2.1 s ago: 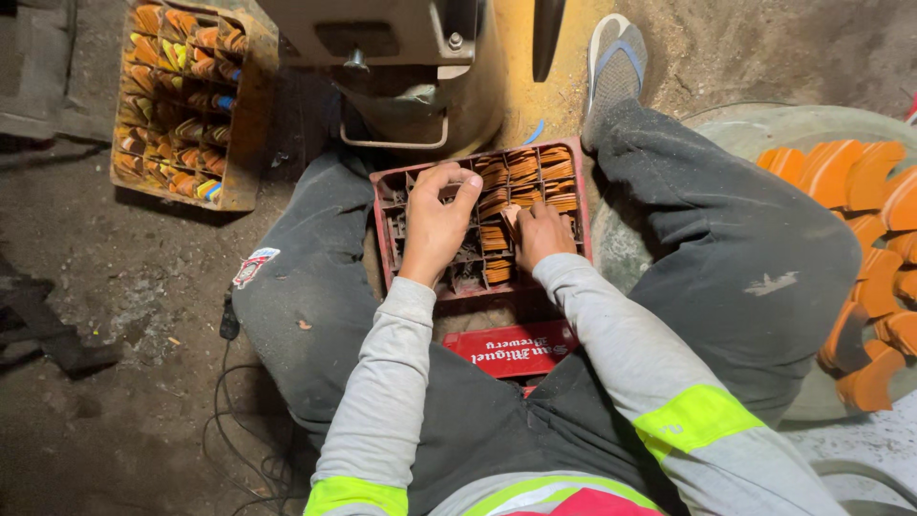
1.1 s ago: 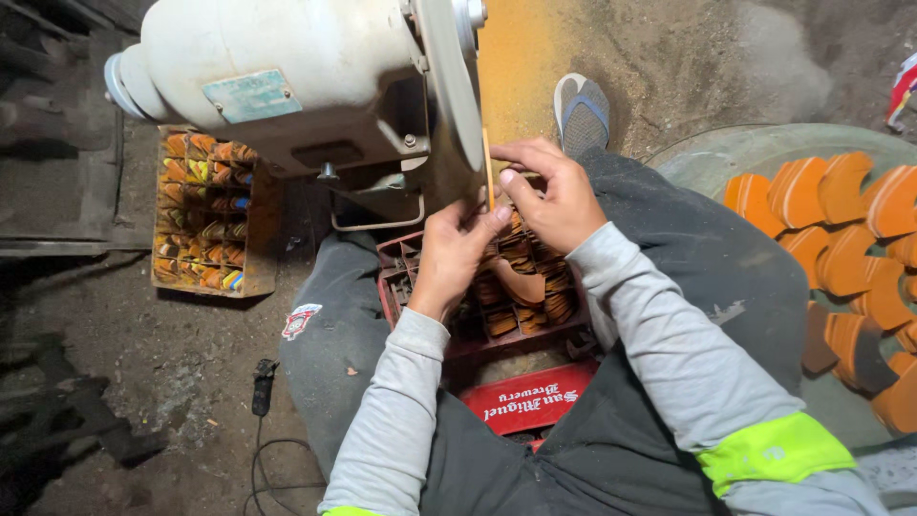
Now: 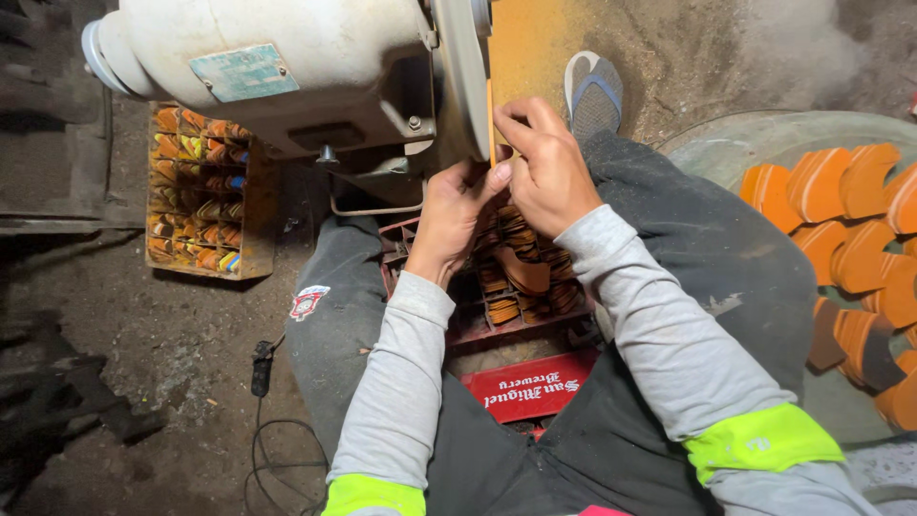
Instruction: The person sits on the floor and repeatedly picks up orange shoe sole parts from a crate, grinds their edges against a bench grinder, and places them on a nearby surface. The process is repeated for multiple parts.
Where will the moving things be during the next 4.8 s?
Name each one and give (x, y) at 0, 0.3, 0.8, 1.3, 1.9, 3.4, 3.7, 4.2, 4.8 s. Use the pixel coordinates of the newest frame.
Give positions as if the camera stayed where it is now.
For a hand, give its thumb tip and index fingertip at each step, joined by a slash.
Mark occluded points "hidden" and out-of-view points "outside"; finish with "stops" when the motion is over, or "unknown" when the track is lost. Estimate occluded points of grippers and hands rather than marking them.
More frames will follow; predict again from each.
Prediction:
curved orange sole piece: (491, 126) (501, 178) (490, 130) (511, 216) (508, 161) (493, 166) (489, 149) (503, 202) (530, 218)
left hand: (504, 171)/(510, 160) (520, 225)/(507, 193) (505, 178)/(508, 163) (529, 252)/(511, 227) (514, 195)/(518, 189) (509, 186)/(514, 191) (502, 187)/(510, 193) (497, 223)/(478, 206) (481, 222)/(465, 192)
right hand: (523, 154)/(497, 114) (540, 198)/(507, 164) (525, 163)/(497, 119) (526, 245)/(511, 215) (535, 155)/(515, 139) (537, 183)/(503, 144) (526, 184)/(496, 145) (553, 203)/(526, 186) (539, 217)/(543, 206)

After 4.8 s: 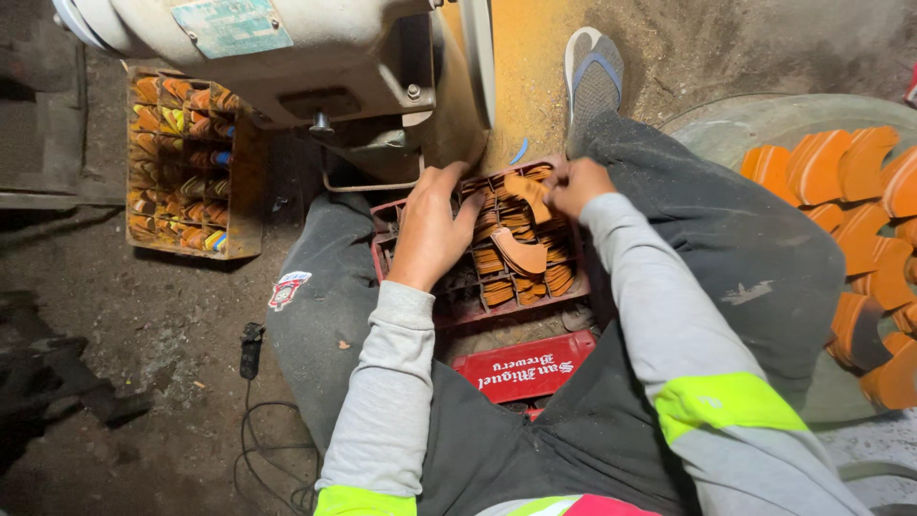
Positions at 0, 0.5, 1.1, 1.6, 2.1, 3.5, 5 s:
curved orange sole piece: (529, 193) (546, 219) stops
curved orange sole piece: hidden hidden (528, 211) (502, 123) (504, 159) (495, 131) (519, 143)
left hand: (480, 196)/(464, 165) (490, 216)/(476, 191) (502, 207)/(498, 200) (515, 164)/(522, 160) (507, 195)/(500, 173) (508, 183)/(508, 163) (529, 185)/(521, 158)
right hand: (537, 195)/(541, 184) (521, 262)/(523, 228) (536, 210)/(530, 195) (517, 126)/(513, 92) (544, 169)/(520, 146) (533, 165)/(502, 117) (544, 146)/(529, 118)

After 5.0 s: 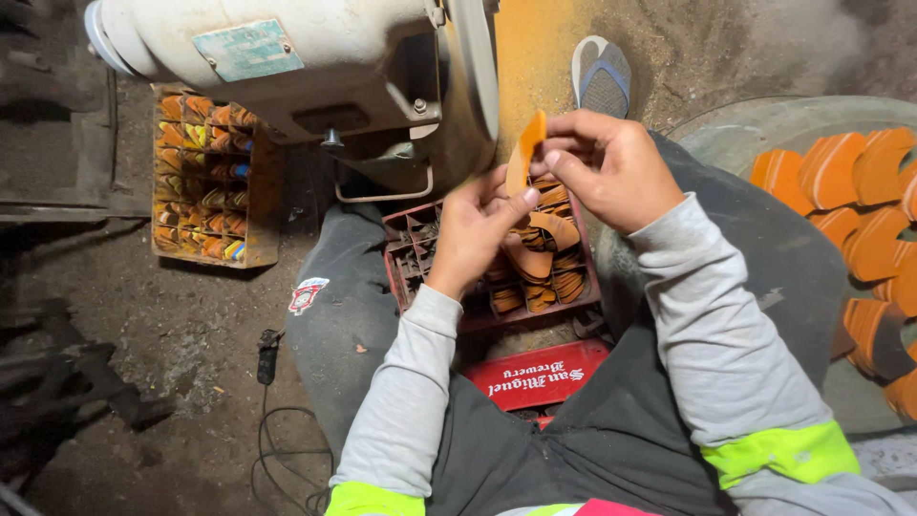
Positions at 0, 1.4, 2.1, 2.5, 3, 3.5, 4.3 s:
curved orange sole piece: (523, 155) (505, 149) (506, 153) (501, 109) (499, 196) (528, 158) (540, 198)
left hand: (534, 195)/(526, 168) (519, 193)/(523, 185) (521, 196)/(523, 183) (512, 159)/(524, 151) (496, 223)/(472, 188) (529, 199)/(531, 184) (524, 228)/(530, 219)
right hand: (547, 157)/(532, 130) (549, 169)/(514, 145) (545, 176)/(516, 152) (544, 148)/(511, 111) (568, 199)/(536, 192) (535, 158)/(529, 136) (546, 204)/(542, 194)

